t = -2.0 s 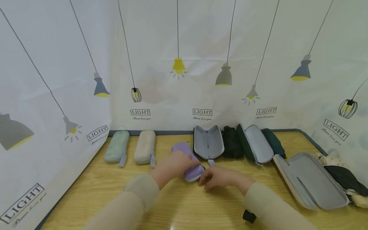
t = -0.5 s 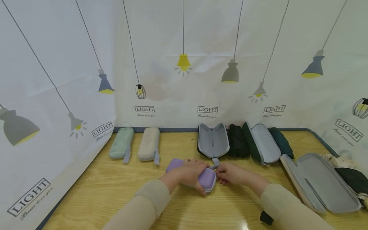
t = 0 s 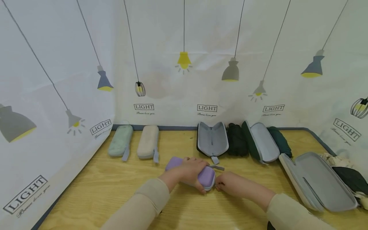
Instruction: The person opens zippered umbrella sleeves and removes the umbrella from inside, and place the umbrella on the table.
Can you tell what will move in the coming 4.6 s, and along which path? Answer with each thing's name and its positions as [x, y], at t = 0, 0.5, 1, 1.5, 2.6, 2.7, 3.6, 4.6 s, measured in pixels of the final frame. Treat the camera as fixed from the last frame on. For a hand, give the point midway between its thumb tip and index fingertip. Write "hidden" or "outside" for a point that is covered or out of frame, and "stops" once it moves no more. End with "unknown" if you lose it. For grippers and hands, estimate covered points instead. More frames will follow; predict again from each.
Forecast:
purple zippered umbrella case: [191, 172] [191, 176] [196, 182] [201, 187] [208, 188] [208, 189] [207, 190] [197, 191]
left hand: [207, 175] [193, 172] [186, 186] [190, 192] [202, 196] [203, 197] [203, 199] [199, 191]
right hand: [217, 184] [220, 183] [225, 179] [227, 180] [221, 195] [219, 196] [212, 214] [220, 193]

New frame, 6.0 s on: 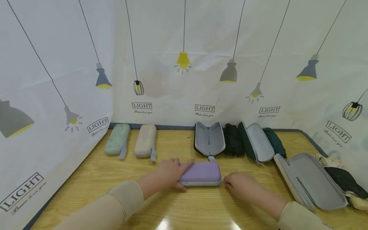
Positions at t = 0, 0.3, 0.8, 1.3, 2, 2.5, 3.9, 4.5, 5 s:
purple zippered umbrella case: [197, 174] [197, 175] [190, 179] [185, 172] [182, 170] [183, 170] [183, 174] [184, 175] [187, 176]
left hand: [191, 172] [189, 177] [183, 182] [181, 177] [180, 175] [179, 176] [173, 171] stops
right hand: [224, 183] [225, 183] [216, 185] [199, 177] [189, 182] [183, 171] [172, 188] [179, 182] [183, 182]

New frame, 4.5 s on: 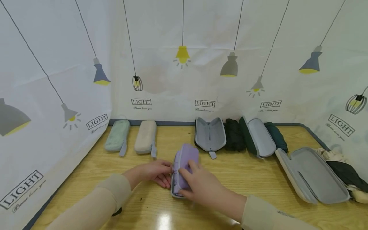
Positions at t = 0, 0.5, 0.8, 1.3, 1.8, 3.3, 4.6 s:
purple zippered umbrella case: [185, 171] [188, 172] [189, 173] [192, 174] [193, 174] [183, 173] [163, 168]
folded purple umbrella: [178, 174] [178, 174] [178, 174] [182, 174] [183, 174] [188, 170] [195, 170]
left hand: [174, 169] [175, 170] [174, 170] [173, 171] [172, 172] [166, 166] [153, 155]
right hand: [179, 179] [184, 178] [187, 181] [185, 175] [179, 171] [187, 169] [197, 177]

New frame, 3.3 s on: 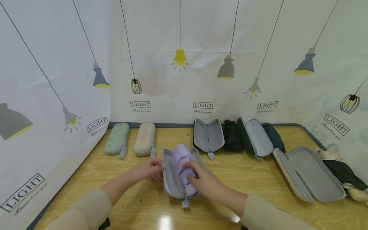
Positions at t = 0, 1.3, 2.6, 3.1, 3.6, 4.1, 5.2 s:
purple zippered umbrella case: [182, 174] [162, 169] [163, 148] [164, 140] stops
folded purple umbrella: [186, 170] [193, 171] [183, 153] [182, 144] [182, 140] stops
cream zippered umbrella case: [145, 139] [145, 139] [145, 139] [145, 139] [145, 139] [145, 139] [143, 153]
left hand: [165, 167] [152, 156] [157, 151] [157, 143] [157, 140] [152, 144] [145, 159]
right hand: [185, 169] [196, 177] [183, 163] [184, 157] [183, 150] [183, 154] [169, 177]

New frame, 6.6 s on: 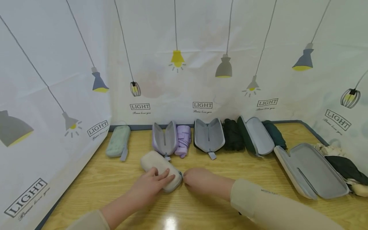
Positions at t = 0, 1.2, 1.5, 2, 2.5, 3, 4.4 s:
cream zippered umbrella case: [162, 171] [198, 178] [203, 175] stops
left hand: [170, 179] [204, 166] [208, 160] stops
right hand: [188, 182] [225, 180] [229, 171] [222, 173] [223, 176] [222, 176] [225, 178]

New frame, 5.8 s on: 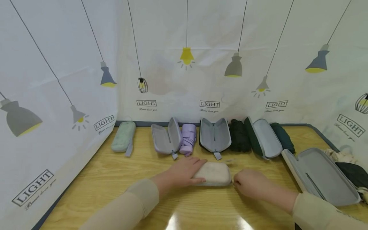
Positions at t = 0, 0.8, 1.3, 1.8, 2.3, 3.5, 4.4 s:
cream zippered umbrella case: [208, 174] [207, 173] [212, 174] [217, 179] [221, 184] [213, 182] [216, 176]
left hand: [205, 166] [204, 167] [206, 167] [221, 179] [226, 189] [207, 174] [208, 170]
right hand: [234, 183] [222, 188] [209, 191] [216, 197] [229, 202] [240, 184] [235, 192]

